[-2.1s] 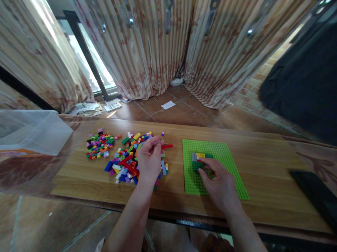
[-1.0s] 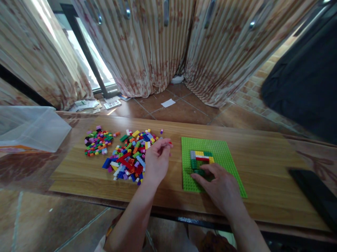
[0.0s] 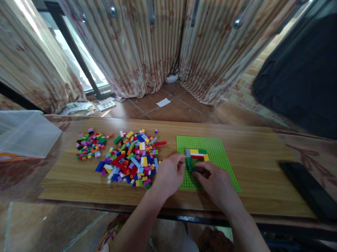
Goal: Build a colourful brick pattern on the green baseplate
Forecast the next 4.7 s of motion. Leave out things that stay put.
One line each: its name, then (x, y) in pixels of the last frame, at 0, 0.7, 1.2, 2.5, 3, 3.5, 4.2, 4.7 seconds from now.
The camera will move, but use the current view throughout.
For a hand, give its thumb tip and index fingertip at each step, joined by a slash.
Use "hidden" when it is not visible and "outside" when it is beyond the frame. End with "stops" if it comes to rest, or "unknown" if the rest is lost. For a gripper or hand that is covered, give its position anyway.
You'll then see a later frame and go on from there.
dark green flat brick: (195, 169) (192, 168) (196, 163) (193, 168) (193, 168) (193, 168) (193, 170) (173, 181)
left hand: (183, 164)/(188, 160) (182, 164)/(185, 156) (187, 164)/(184, 154) (177, 162)/(183, 153) (181, 170)/(185, 151) (183, 171)/(185, 148) (182, 171)/(185, 149) (157, 151)/(160, 138)
right hand: (195, 172)/(194, 167) (193, 172)/(193, 168) (201, 166)/(200, 162) (193, 170)/(210, 144) (204, 176)/(212, 148) (210, 167)/(213, 148) (196, 172)/(195, 169) (178, 184)/(175, 183)

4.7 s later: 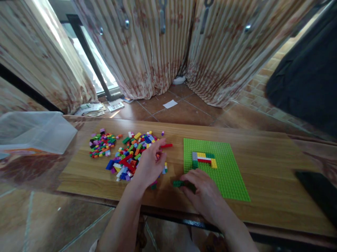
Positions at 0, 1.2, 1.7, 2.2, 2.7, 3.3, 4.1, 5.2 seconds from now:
dark green flat brick: (178, 183) hidden (170, 175) stops
long light blue brick: hidden (162, 167) (178, 162) (200, 172) (197, 171) (198, 171) (198, 171) (201, 171)
left hand: (164, 153)/(167, 140) (147, 147)/(150, 139) (178, 164)/(186, 161) (192, 168)/(197, 169) (189, 166)/(194, 166) (192, 167)/(194, 168) (193, 166)/(194, 170) (195, 163)/(198, 168)
right hand: (183, 187)/(180, 186) (164, 170)/(156, 163) (184, 166)/(179, 162) (206, 173)/(203, 174) (203, 172)/(200, 172) (203, 172)/(199, 173) (203, 171)/(199, 173) (229, 159)/(224, 157)

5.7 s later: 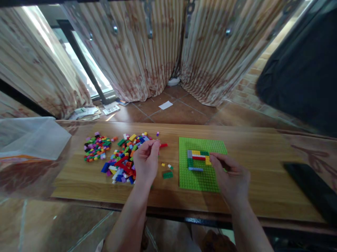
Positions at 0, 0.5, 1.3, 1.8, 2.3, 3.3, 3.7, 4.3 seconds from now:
yellow brick: (146, 163) (146, 163) (145, 162) (181, 152) (214, 164) (207, 169) stops
left hand: (158, 142)/(161, 144) (120, 137)/(124, 140) (115, 138)/(116, 141) (137, 141)/(136, 143) (194, 162)/(198, 162) (201, 168)/(205, 168) (203, 168)/(207, 170) (204, 168)/(205, 173)
right hand: (212, 157)/(209, 156) (156, 177)/(153, 175) (144, 165)/(140, 159) (179, 156)/(180, 147) (214, 168)/(213, 158) (211, 170)/(205, 167) (211, 169)/(204, 169) (217, 167)/(213, 166)

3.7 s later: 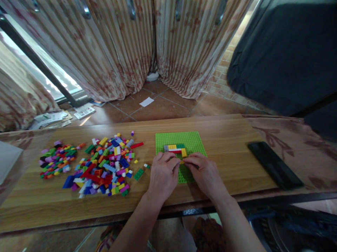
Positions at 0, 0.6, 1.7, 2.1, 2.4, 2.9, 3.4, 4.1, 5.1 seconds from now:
left hand: (179, 163)/(182, 164) (180, 163)/(182, 167) (179, 162)/(179, 168) (174, 158)/(176, 156) (142, 148)/(145, 147) (96, 144)/(119, 144) (87, 145)/(110, 144) (59, 150)/(82, 147) (64, 148)/(82, 147)
right hand: (187, 162)/(180, 163) (191, 159)/(188, 159) (189, 160)/(187, 164) (199, 148)/(198, 151) (185, 151)/(183, 153) (158, 161)/(155, 161) (144, 172)/(139, 169) (121, 198)/(118, 191) (114, 179)/(112, 175)

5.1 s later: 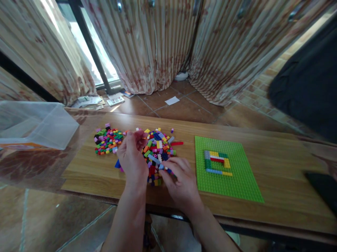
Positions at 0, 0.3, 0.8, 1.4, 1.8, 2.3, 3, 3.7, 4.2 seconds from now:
small light blue brick: (161, 167) (205, 158) (241, 166) (236, 169) (236, 169) hidden hidden (235, 170) (234, 170)
left hand: (132, 131)/(143, 133) (172, 138)/(176, 142) (219, 167)/(222, 167) (225, 177)/(227, 171) (225, 178)/(230, 171) (225, 177)/(228, 172) (224, 176)/(227, 171) (224, 176)/(232, 169) (227, 175)/(230, 171)
right hand: (163, 170)/(161, 165) (207, 159)/(203, 153) (238, 166)/(236, 163) (236, 171)/(230, 166) (237, 169)/(229, 168) (231, 167)/(229, 166) (229, 166)/(229, 166) (235, 167)/(231, 167) (234, 167)/(229, 168)

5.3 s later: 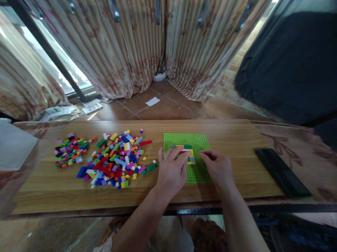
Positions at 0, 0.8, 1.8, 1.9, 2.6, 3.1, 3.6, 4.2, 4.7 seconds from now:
dark green flat brick: (151, 167) (151, 167) (170, 152) (180, 150) (188, 155) stops
left hand: (184, 161)/(191, 155) (133, 137)/(135, 134) (128, 140)/(130, 137) (134, 141)/(137, 138) (170, 159)/(175, 154) (181, 164)/(183, 159) (183, 165)/(185, 159) stops
right hand: (200, 154)/(198, 154) (185, 154)/(183, 154) (168, 156)/(168, 151) (178, 152)/(181, 148) (187, 156)/(189, 154) (185, 156)/(191, 158) (189, 156)/(192, 158) stops

